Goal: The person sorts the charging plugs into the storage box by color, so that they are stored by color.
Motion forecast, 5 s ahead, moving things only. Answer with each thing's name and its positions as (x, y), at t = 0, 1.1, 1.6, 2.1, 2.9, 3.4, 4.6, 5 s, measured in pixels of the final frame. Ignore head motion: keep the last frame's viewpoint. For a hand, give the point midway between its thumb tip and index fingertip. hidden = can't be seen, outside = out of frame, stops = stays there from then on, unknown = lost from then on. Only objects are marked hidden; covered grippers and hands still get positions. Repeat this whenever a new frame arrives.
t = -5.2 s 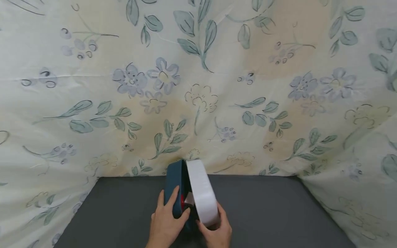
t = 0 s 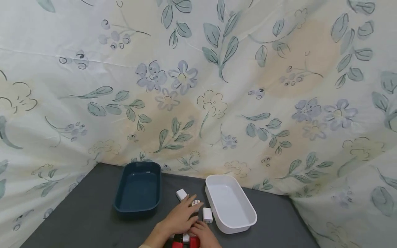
white charging plug: (207, 215) (207, 215) (207, 215) (207, 215) (207, 215) (216, 209) (215, 224) (218, 231)
white charging plug: (182, 195) (182, 195) (182, 195) (182, 195) (182, 195) (182, 195) (189, 216) (189, 220)
white charging plug: (196, 203) (167, 217) (170, 218) (174, 224) (177, 227) (177, 235) stops
white charging plug: hidden (194, 244) (182, 247) (187, 243) stops
red charging plug: hidden (173, 234) (181, 231) (185, 226) (198, 243) stops
left hand: (200, 213) (178, 238) (179, 233) (178, 229) (186, 246) (189, 211) (193, 220) (194, 221)

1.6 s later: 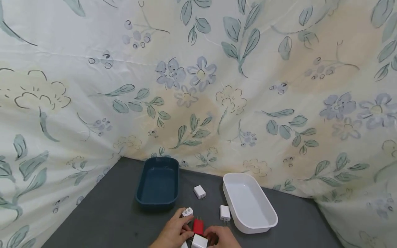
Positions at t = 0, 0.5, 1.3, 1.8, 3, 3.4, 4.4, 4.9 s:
white charging plug: (225, 213) (225, 213) (225, 213) (235, 208) (233, 222) (236, 230) (232, 230) (234, 227)
white charging plug: (199, 192) (199, 192) (199, 192) (199, 192) (207, 212) (206, 217) (194, 225) (194, 225)
white charging plug: (187, 213) (191, 219) (194, 222) (195, 230) (195, 230) (195, 230) hidden hidden
white charging plug: (199, 242) (208, 234) stops
red charging plug: (198, 227) (203, 222) (216, 240) stops
left hand: (196, 228) (195, 224) (203, 242) (206, 208) (210, 217) (211, 218) unknown
right hand: (206, 246) (201, 232) (214, 236) (218, 221) (228, 231) (230, 245) (224, 245) (224, 244)

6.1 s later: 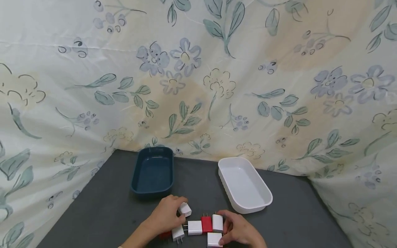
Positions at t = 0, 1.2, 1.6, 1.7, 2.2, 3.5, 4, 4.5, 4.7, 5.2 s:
white charging plug: (218, 222) (217, 223) (216, 222) (215, 223) (215, 223) (209, 207) (219, 208) (217, 219) (215, 221) (218, 219)
white charging plug: (195, 227) (195, 227) (195, 227) (195, 227) (195, 227) (185, 215) (182, 211) (189, 218) stops
red charging plug: (166, 235) (166, 235) (166, 235) (166, 235) (170, 228) (157, 245) stops
right hand: (220, 230) (220, 230) (218, 232) (218, 233) (214, 230) (201, 225) (209, 225) (213, 227) (213, 227) (208, 222)

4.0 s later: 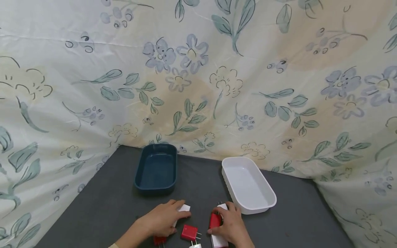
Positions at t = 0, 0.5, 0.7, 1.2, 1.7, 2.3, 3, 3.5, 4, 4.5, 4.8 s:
dark blue storage box: (157, 168) (157, 168) (157, 168) (157, 168) (157, 168) (157, 168) (157, 168) (157, 168) (157, 168) (159, 168) (176, 172)
white storage box: (248, 184) (248, 184) (248, 184) (248, 184) (248, 184) (248, 184) (248, 184) (248, 184) (248, 184) (248, 183) (236, 182)
white charging plug: (222, 208) (219, 219) (217, 221) (220, 219) (220, 221) (220, 221) (223, 221) stops
white charging plug: (184, 209) (191, 217) stops
red charging plug: (215, 221) (209, 223) (204, 224) (204, 225) (206, 222) (210, 219) stops
red charging plug: (160, 240) (160, 240) (160, 240) (160, 240) (160, 240) (155, 232) (156, 236) stops
left hand: (185, 226) (189, 223) (187, 220) (187, 223) (191, 232) outside outside unknown
right hand: (211, 224) (215, 226) (215, 226) (210, 221) (210, 224) (210, 223) (218, 228) (217, 222) (233, 201) (246, 203) (223, 205)

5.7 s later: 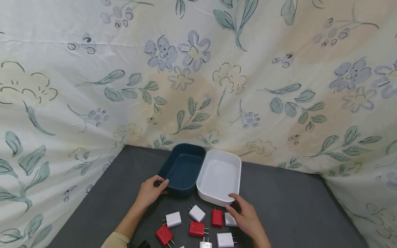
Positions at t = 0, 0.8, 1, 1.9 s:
dark blue storage box: (182, 169) (240, 171) (252, 176) (234, 178)
white storage box: (219, 177) (207, 177) (208, 179) (193, 172)
left hand: (168, 183) (208, 196) (198, 197) (170, 233)
right hand: (228, 202) (256, 189) (271, 190) unknown

